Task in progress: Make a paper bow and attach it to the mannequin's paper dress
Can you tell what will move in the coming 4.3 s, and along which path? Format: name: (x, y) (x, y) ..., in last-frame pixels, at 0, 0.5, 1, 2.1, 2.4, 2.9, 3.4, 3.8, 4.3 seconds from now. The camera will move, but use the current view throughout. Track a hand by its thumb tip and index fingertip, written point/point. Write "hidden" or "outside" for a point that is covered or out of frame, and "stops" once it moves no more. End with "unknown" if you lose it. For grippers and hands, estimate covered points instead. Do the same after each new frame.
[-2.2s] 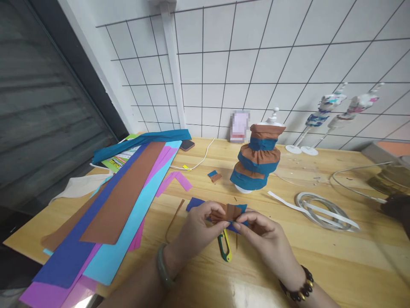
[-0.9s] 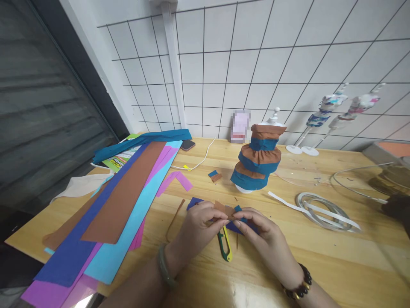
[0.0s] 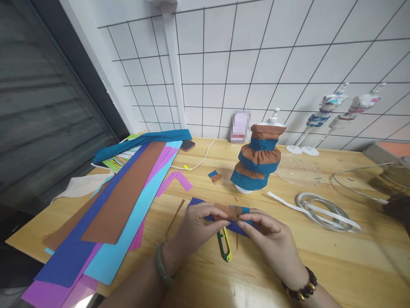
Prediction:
right hand: (241, 223)/(240, 221) (242, 226)/(242, 223) (242, 225)/(244, 220) (238, 226)/(234, 223) (238, 226)/(234, 217) (240, 226)/(232, 216) (240, 225)/(231, 219) stops

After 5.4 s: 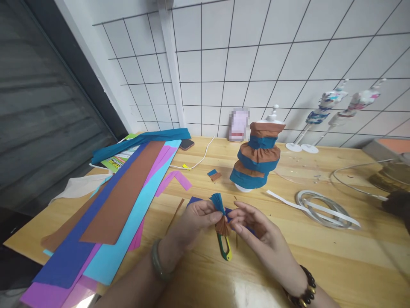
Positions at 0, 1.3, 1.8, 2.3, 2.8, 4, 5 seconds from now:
brown and teal pleated paper bow: (222, 215) (230, 240) (230, 227) (229, 218) (233, 215) (207, 198) (204, 199)
green and yellow thread snips: (224, 241) (224, 241) (224, 241) (224, 241) (224, 241) (224, 241) (244, 220)
left hand: (224, 215)/(227, 217) (228, 232)/(234, 207) (219, 205)/(227, 203) (231, 222)/(225, 203) (237, 238)/(228, 205) (212, 202)/(206, 199) (210, 201)/(205, 197)
right hand: (238, 225)/(236, 205) (230, 243)/(233, 229) (237, 231)/(232, 228) (241, 225)/(231, 219) (241, 222)/(239, 211) (228, 234)/(221, 223) (245, 215)/(234, 211)

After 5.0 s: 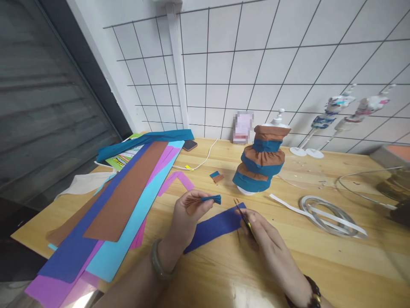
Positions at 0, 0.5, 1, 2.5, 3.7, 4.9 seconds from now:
brown and teal pleated paper bow: (206, 200) (206, 203) hidden (211, 210) (215, 216) (227, 222)
green and yellow thread snips: (247, 223) (231, 219) (229, 219) (232, 218) (264, 221) (284, 223)
right hand: (248, 218)/(236, 213) (233, 227)/(227, 226) (231, 227)/(224, 229) (233, 226)/(227, 236) (265, 216)/(265, 225) (239, 229)/(234, 236)

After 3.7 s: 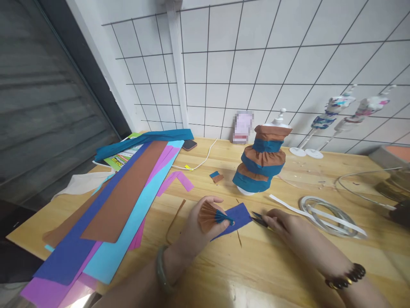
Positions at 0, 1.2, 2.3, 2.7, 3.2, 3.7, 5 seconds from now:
brown and teal pleated paper bow: (215, 217) (227, 223) (236, 223) (233, 221) (231, 219) (236, 226) (223, 210)
green and yellow thread snips: (265, 222) (285, 224) (285, 224) (285, 224) (285, 224) (285, 224) hidden
left hand: (228, 223)/(221, 203) (239, 233)/(236, 214) (243, 228)/(238, 233) (239, 226)/(235, 232) (234, 223)/(232, 230) (241, 229)/(236, 233) (222, 213)/(220, 213)
right hand: (265, 216)/(265, 225) (239, 230)/(234, 237) (241, 226)/(241, 238) (237, 230)/(236, 233) (240, 230)/(233, 230) (232, 230)/(238, 239) unknown

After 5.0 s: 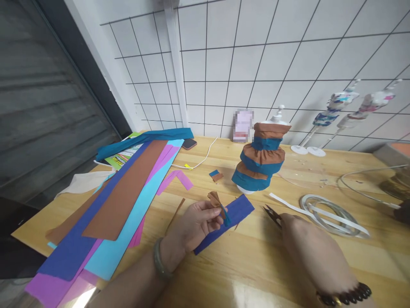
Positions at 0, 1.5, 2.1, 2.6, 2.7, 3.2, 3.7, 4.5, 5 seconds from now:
green and yellow thread snips: hidden (236, 222) (236, 222) (239, 219) (239, 217) (262, 207) (239, 222) stops
left hand: (220, 211)/(218, 211) (227, 218)/(225, 214) (227, 219)/(225, 212) (227, 219)/(226, 212) (227, 218)/(225, 211) (224, 213)/(222, 216) (227, 219)/(225, 216) stops

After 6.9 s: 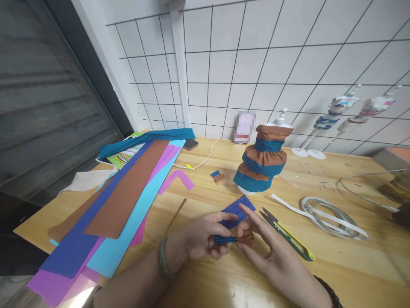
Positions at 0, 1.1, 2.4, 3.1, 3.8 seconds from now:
brown and teal pleated paper bow: (235, 240) (222, 207) (216, 197) (225, 207) (218, 200)
white double-sided tape roll: (325, 215) hidden (238, 231) (233, 229) (233, 241)
left hand: (232, 237)/(239, 221) (222, 211)/(222, 213) (218, 201)/(216, 206) (223, 211)/(223, 216) (214, 206)/(217, 205)

